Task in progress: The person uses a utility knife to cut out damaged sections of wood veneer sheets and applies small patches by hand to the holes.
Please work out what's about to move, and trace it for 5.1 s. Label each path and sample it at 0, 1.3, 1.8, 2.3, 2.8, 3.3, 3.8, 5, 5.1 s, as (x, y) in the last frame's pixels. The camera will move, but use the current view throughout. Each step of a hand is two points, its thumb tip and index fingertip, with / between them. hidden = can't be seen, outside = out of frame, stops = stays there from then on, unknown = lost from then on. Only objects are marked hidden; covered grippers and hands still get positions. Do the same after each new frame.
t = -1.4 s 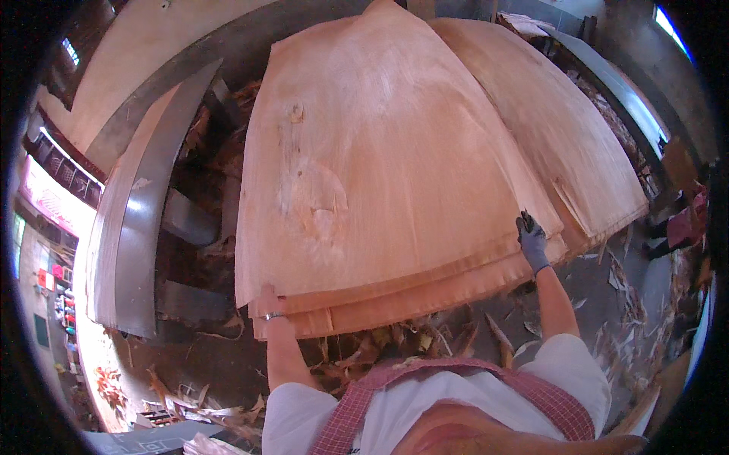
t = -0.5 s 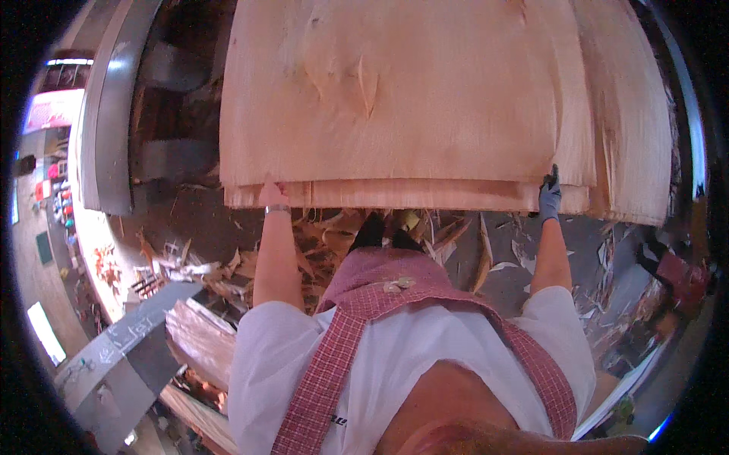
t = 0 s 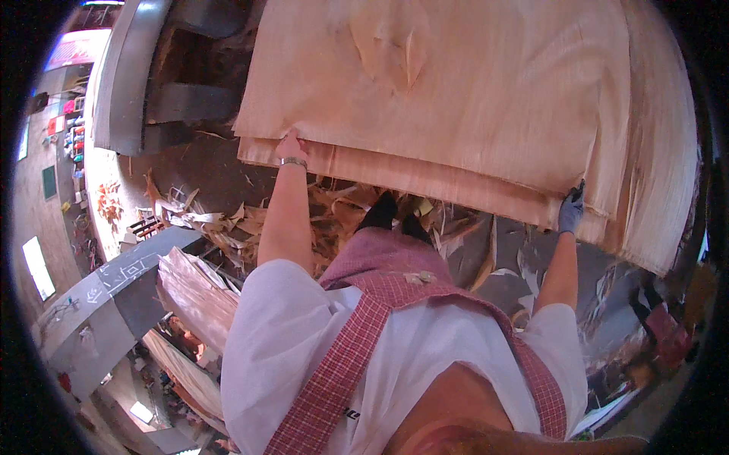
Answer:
large veneer sheet with dark streaks: (444, 63) (434, 78) (433, 22) stops
long bamboo stick: hidden hidden hidden hidden (569, 200) (641, 169) (561, 57) (562, 91) (562, 92)
utility knife: (579, 191) (565, 191) (565, 187) (559, 185) (558, 220) (578, 281) (519, 170) stops
bunch of thin veneer scraps: (393, 48) (393, 48) (393, 48) (393, 48) (393, 48) (393, 48) (393, 48) (363, 14) (358, 4)
left hand: (295, 129)/(294, 135) (382, 163)/(383, 131) (403, 144)/(411, 108) (412, 153)/(423, 116) (434, 163)/(451, 122) (440, 164)/(448, 124) (425, 90)/(423, 59) outside outside
right hand: (574, 187)/(582, 178) (561, 189)/(572, 183) (561, 186)/(572, 178) (554, 186)/(566, 178) (555, 216)/(563, 220) (577, 273)/(578, 279) (524, 166)/(528, 174) stops

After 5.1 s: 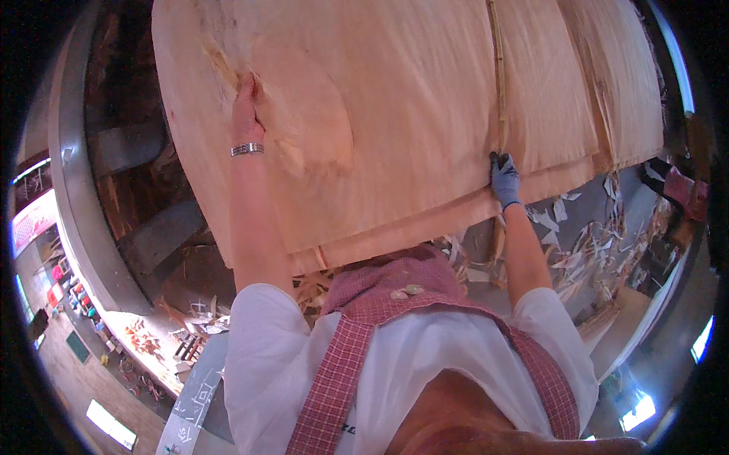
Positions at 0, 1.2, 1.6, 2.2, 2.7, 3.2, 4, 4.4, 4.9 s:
long bamboo stick: (499, 57) (414, 68) (380, 52) (430, 67) (432, 78) (433, 80) (433, 83) (405, 84) (395, 112)
utility knife: (496, 162) (388, 216) (345, 210) (362, 240) (366, 241) (366, 241) (362, 244) (358, 224) (370, 240)
bunch of thin veneer scraps: (253, 97) (200, 196) (204, 51) outside outside outside outside (301, 131) (362, 134)
left hand: (240, 79)/(252, 73) (185, 162)/(194, 161) (191, 74)/(192, 67) outside outside outside outside (281, 118)/(295, 112) (343, 135)/(359, 122)
right hand: (493, 155)/(502, 157) (378, 208)/(391, 211) (339, 207)/(358, 205) (358, 232)/(372, 234) (363, 235)/(379, 235) (363, 232)/(377, 236) (361, 239)/(376, 240) (351, 223)/(371, 225) (356, 229)/(360, 235)

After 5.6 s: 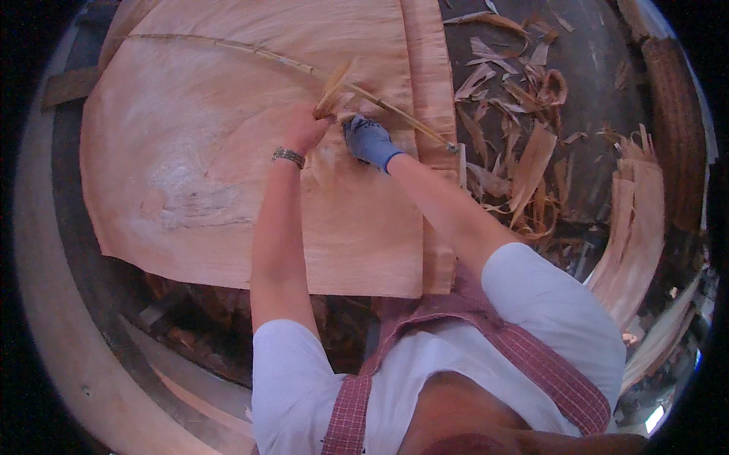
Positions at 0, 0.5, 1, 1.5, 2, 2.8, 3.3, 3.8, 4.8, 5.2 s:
long bamboo stick: (302, 67) (302, 67) (302, 67) (316, 88) (277, 38) (286, 414) (328, 445) (371, 454) hidden hidden
utility knife: (351, 125) (432, 189) (451, 215) (432, 164) (439, 98) (374, 419) (386, 441) (385, 452) outside outside
bunch of thin veneer scraps: (330, 97) (318, 344) hidden hidden hidden hidden hidden hidden hidden hidden
veneer sheet with a hole: hidden hidden hidden hidden (356, 445) (356, 445) (356, 445) (356, 445) outside outside
left hand: (329, 117)/(324, 113) (325, 325)/(318, 324) (398, 316)/(394, 316) (426, 336)/(424, 336) (497, 357)/(498, 355) (517, 380)/(520, 374) (493, 412)/(495, 407) outside outside/(404, 453) outside/(412, 454)
right hand: (344, 126)/(351, 127) (422, 195)/(420, 193) (447, 229)/(440, 216) (439, 172)/(435, 160) (433, 109)/(440, 90) (378, 422)/(380, 416) (387, 444)/(390, 441) (399, 447)/(390, 445) outside outside

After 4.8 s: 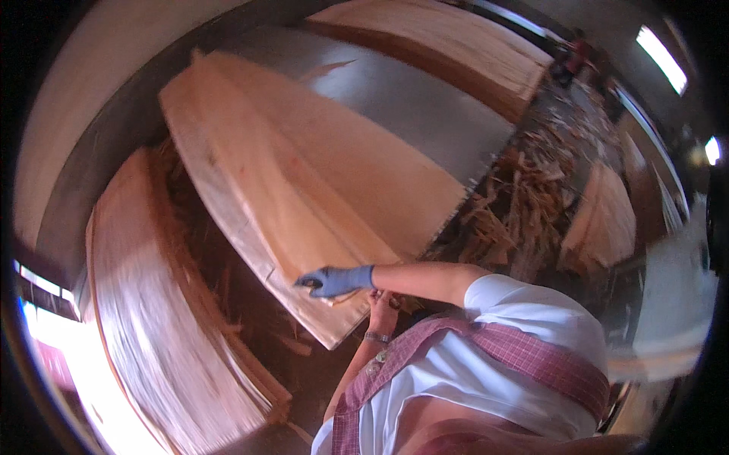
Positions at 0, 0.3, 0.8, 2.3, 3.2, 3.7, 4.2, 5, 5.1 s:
utility knife: (310, 284) (350, 289) (476, 340) (482, 345) (400, 248) (409, 239) (435, 158) (508, 146) (498, 139)
veneer sheet with a hole: (296, 188) (310, 180) (411, 219) (411, 219) (329, 216) (306, 213) (296, 208) (414, 121) (404, 109)
left hand: (391, 288)/(380, 285) (410, 295)/(402, 288) (475, 318)/(471, 308) (362, 324)/(359, 325) (411, 285)/(420, 296) (403, 313)/(413, 309) (324, 349)/(335, 327) (362, 339)/(360, 331) (359, 309)/(362, 304)
right hand: (312, 295)/(298, 283) (348, 299)/(345, 287) (469, 349)/(469, 342) (484, 344)/(480, 340) (388, 256)/(396, 244) (386, 240)/(389, 238) (409, 155)/(408, 155) (501, 144)/(489, 138) (489, 136)/(481, 131)

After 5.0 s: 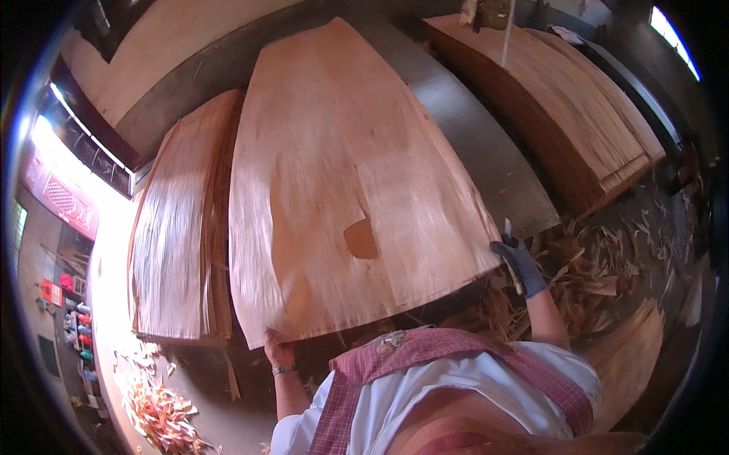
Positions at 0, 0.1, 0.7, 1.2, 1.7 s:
long bamboo stick: hidden hidden hidden (551, 203) (511, 147)
utility knife: (509, 250) (510, 234) (537, 196) (558, 210) (555, 224)
veneer sheet with a hole: (342, 182) (351, 166) (387, 150) (426, 142) (421, 147)
left hand: (265, 329)/(271, 323) (278, 308)/(284, 306) (344, 258)/(349, 263) (381, 255)/(386, 260) (372, 261)/(378, 267)
right hand: (495, 244)/(496, 229) (495, 226)/(498, 214) (530, 190)/(530, 199) (555, 211)/(559, 212) (551, 224)/(552, 227)

